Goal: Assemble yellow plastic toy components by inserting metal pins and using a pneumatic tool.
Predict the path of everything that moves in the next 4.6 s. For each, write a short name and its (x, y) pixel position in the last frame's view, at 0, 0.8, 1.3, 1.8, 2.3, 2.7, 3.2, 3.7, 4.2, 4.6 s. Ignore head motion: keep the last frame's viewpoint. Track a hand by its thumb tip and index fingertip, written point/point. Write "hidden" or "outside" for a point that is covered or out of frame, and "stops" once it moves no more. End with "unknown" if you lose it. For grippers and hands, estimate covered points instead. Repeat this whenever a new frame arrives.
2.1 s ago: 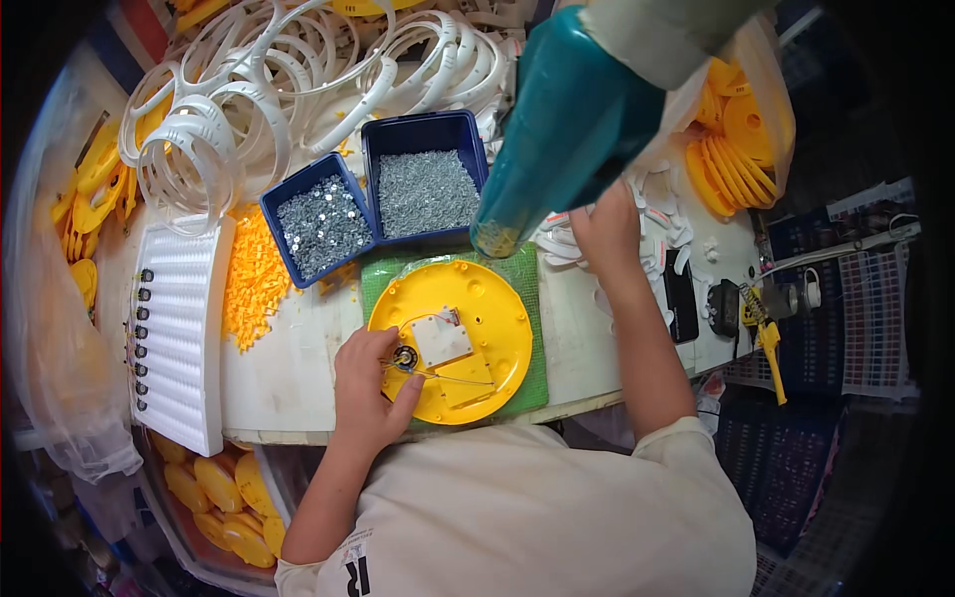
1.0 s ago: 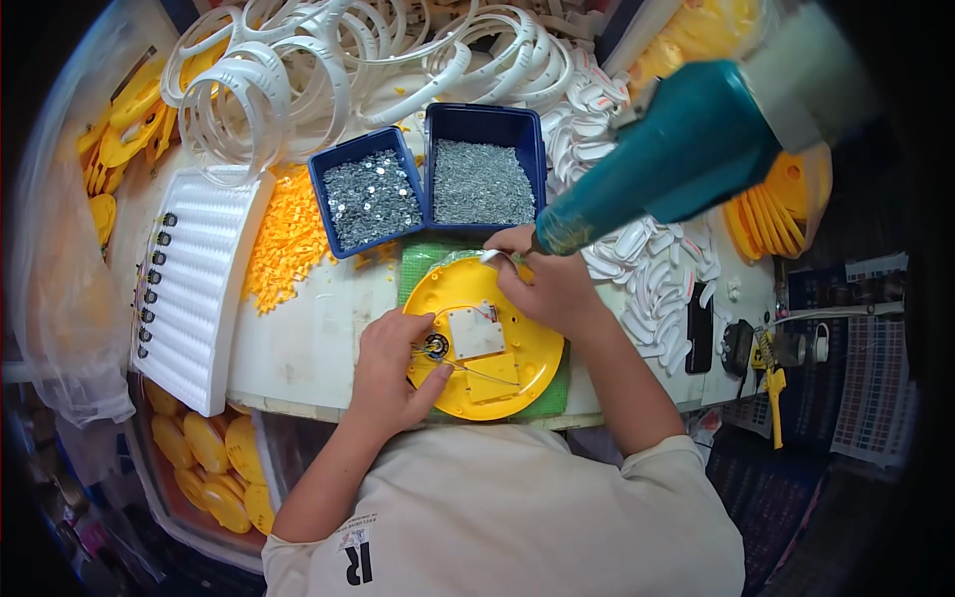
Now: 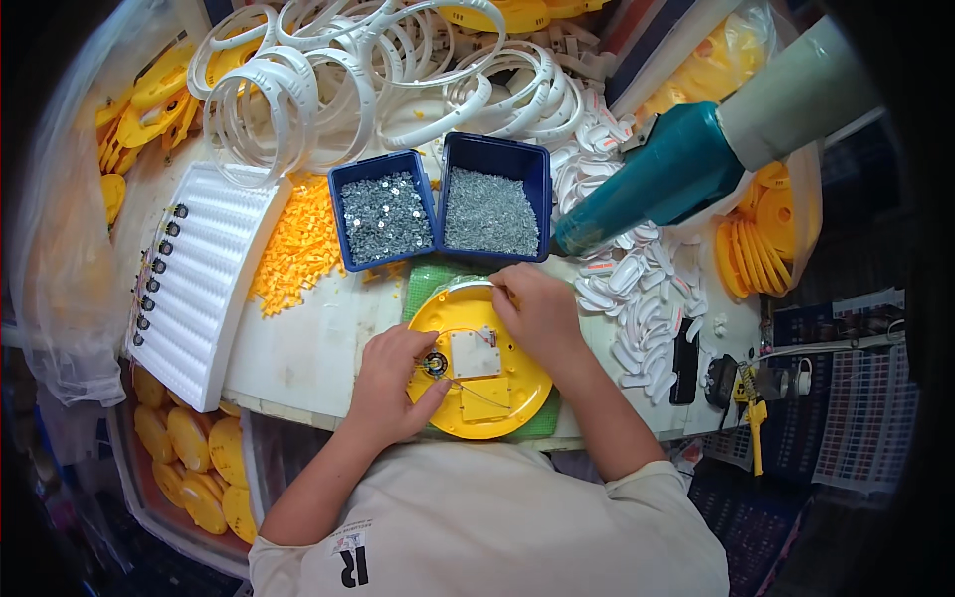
yellow round cover with center hole: hidden hidden hidden (421, 28) (323, 226) (380, 272) (449, 326) (399, 370) (372, 356) (421, 387)
white plastic ring: (440, 37) (440, 37) (440, 37) (438, 45) (436, 52) (814, 216) (469, 300) (433, 374) (432, 381) (430, 393)
left hand: (438, 384)/(433, 337) (438, 385)/(428, 338) (452, 395)/(435, 343) (392, 236)/(364, 174) (268, 266)/(276, 230) (311, 310)/(322, 260) (394, 374)/(370, 304) (250, 379)/(332, 308) (244, 371)/(319, 312) (302, 366)/(373, 324)
right hand: (499, 291)/(498, 281) (551, 84)/(554, 71) (531, 0)/outside (512, 6)/(497, 9) (492, 39)/(501, 29) (734, 260)/(753, 257) (448, 430)/(424, 412) (501, 274)/(490, 264) (500, 284)/(496, 272) (474, 304)/(481, 296)

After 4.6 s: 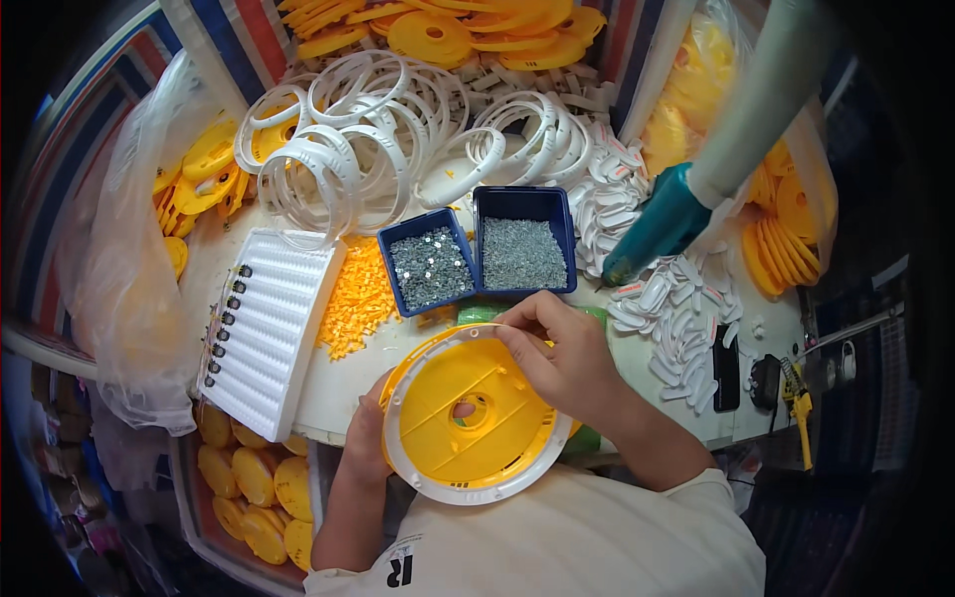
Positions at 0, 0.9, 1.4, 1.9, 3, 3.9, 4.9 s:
yellow round toy base with battery compartment: (527, 387) (527, 387) (527, 387) (478, 408) (525, 395) (538, 385) (533, 377)
yellow round cover with center hole: (469, 409) (424, 368) (473, 374) (534, 397) (534, 383) (540, 419) hidden
white plastic ring: (477, 415) (425, 372) (472, 378) (469, 389) hidden hidden hidden
left hand: (364, 393)/(426, 359) (340, 373)/(357, 345) (384, 369)/(408, 347) (453, 384)/(451, 363) (466, 393)/(468, 369) (505, 422)/(484, 363) (483, 436)/(494, 422)
right hand: (508, 333)/(513, 327) (498, 412)/(490, 364) (511, 370)/(481, 360) (554, 419)/(560, 396) (547, 402)/(534, 384) (593, 385)/(578, 351) (558, 276)/(560, 263)

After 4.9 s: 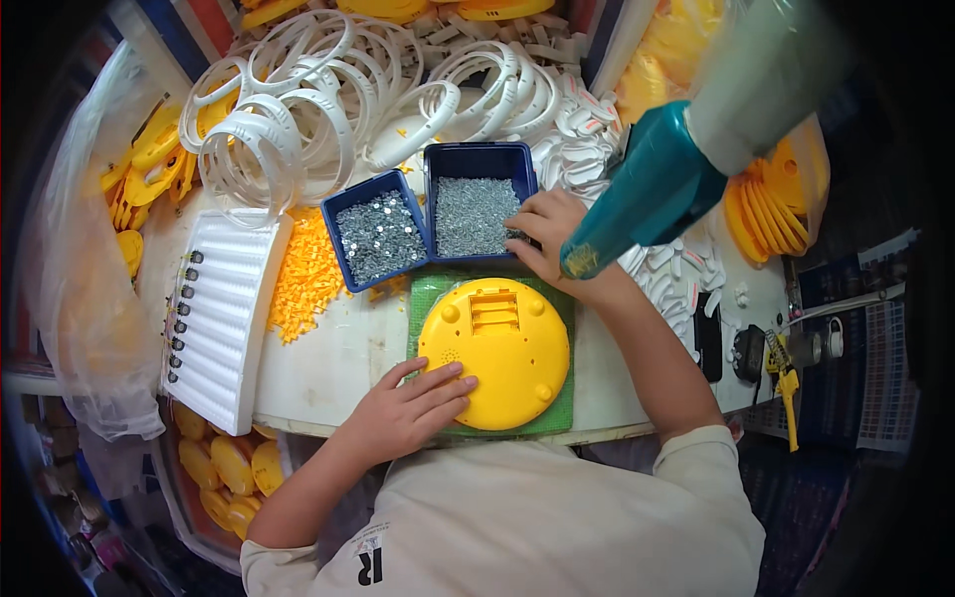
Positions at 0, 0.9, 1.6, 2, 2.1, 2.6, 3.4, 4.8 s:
left hand: (445, 416)/(456, 402) (456, 233)/(449, 223) (433, 345)/(438, 332) (445, 373)/(444, 362) (446, 379)/(447, 368) (443, 348)/(451, 333) (458, 254)/(452, 246) (445, 234)/(446, 223)
right hand: (521, 239)/(523, 225) (562, 313)/(559, 301) (547, 326)/(547, 316) (489, 238)/(491, 225) (484, 234)/(488, 223) (519, 222)/(515, 217) (532, 283)/(528, 277) (530, 243)/(518, 225)

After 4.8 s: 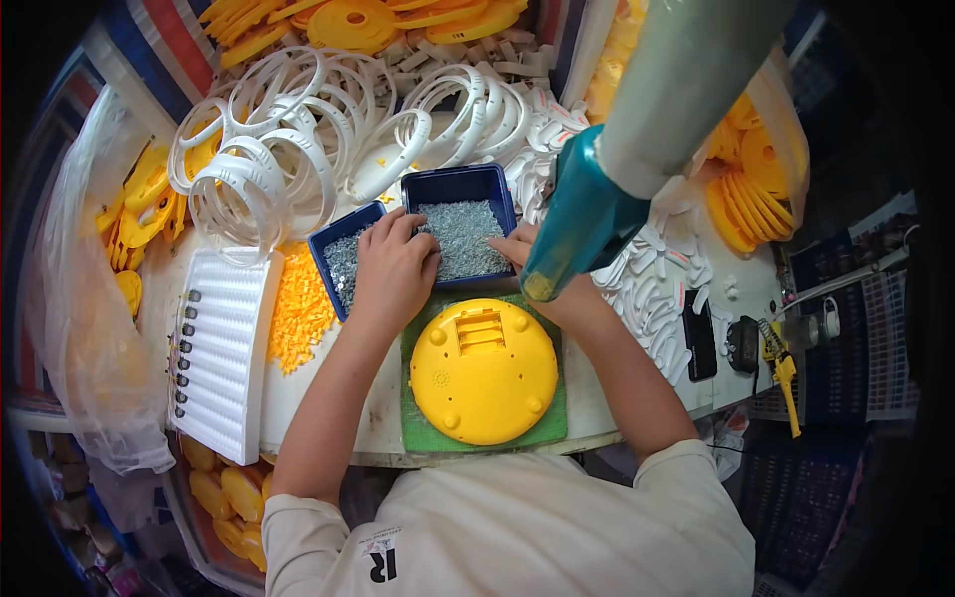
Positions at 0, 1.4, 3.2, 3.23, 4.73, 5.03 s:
left hand: (431, 258)/(431, 247) (409, 373)/(407, 360) (410, 365)/(406, 358) (410, 371)/(405, 363) (446, 433)/(448, 419) (412, 369)/(427, 353)
right hand: (515, 260)/(501, 244) (565, 347)/(565, 342) (501, 241)/(508, 237) (501, 240)/(508, 236) (564, 399)/(570, 386) (576, 310)/(518, 234)

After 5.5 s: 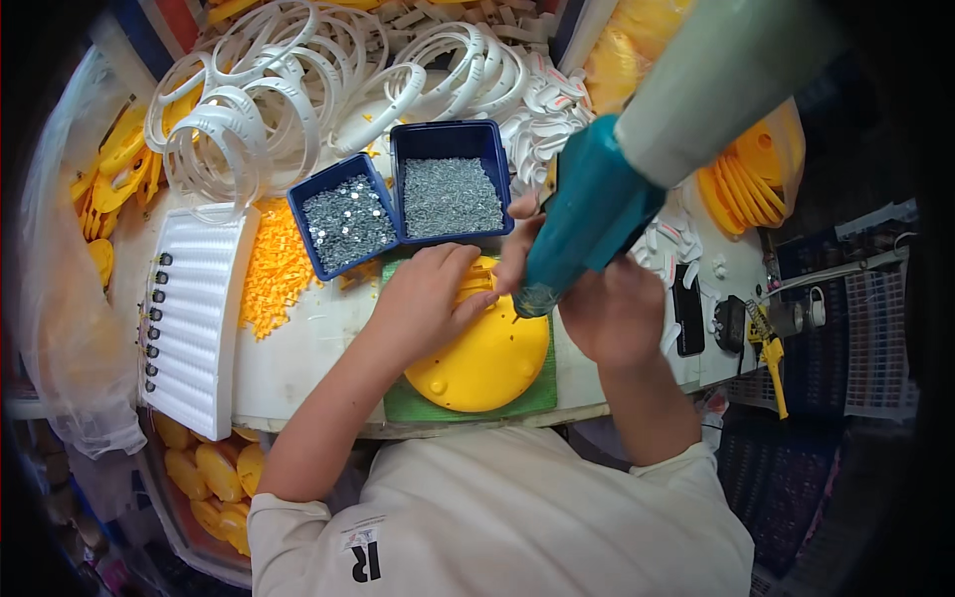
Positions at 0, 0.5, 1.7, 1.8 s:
teal hanging power screwdriver: (589, 213) (584, 290) (531, 362) (531, 363)
right hand: (616, 257)/(504, 204) (620, 298)/(509, 267) (491, 371)/(418, 350) (484, 378)/(418, 355)

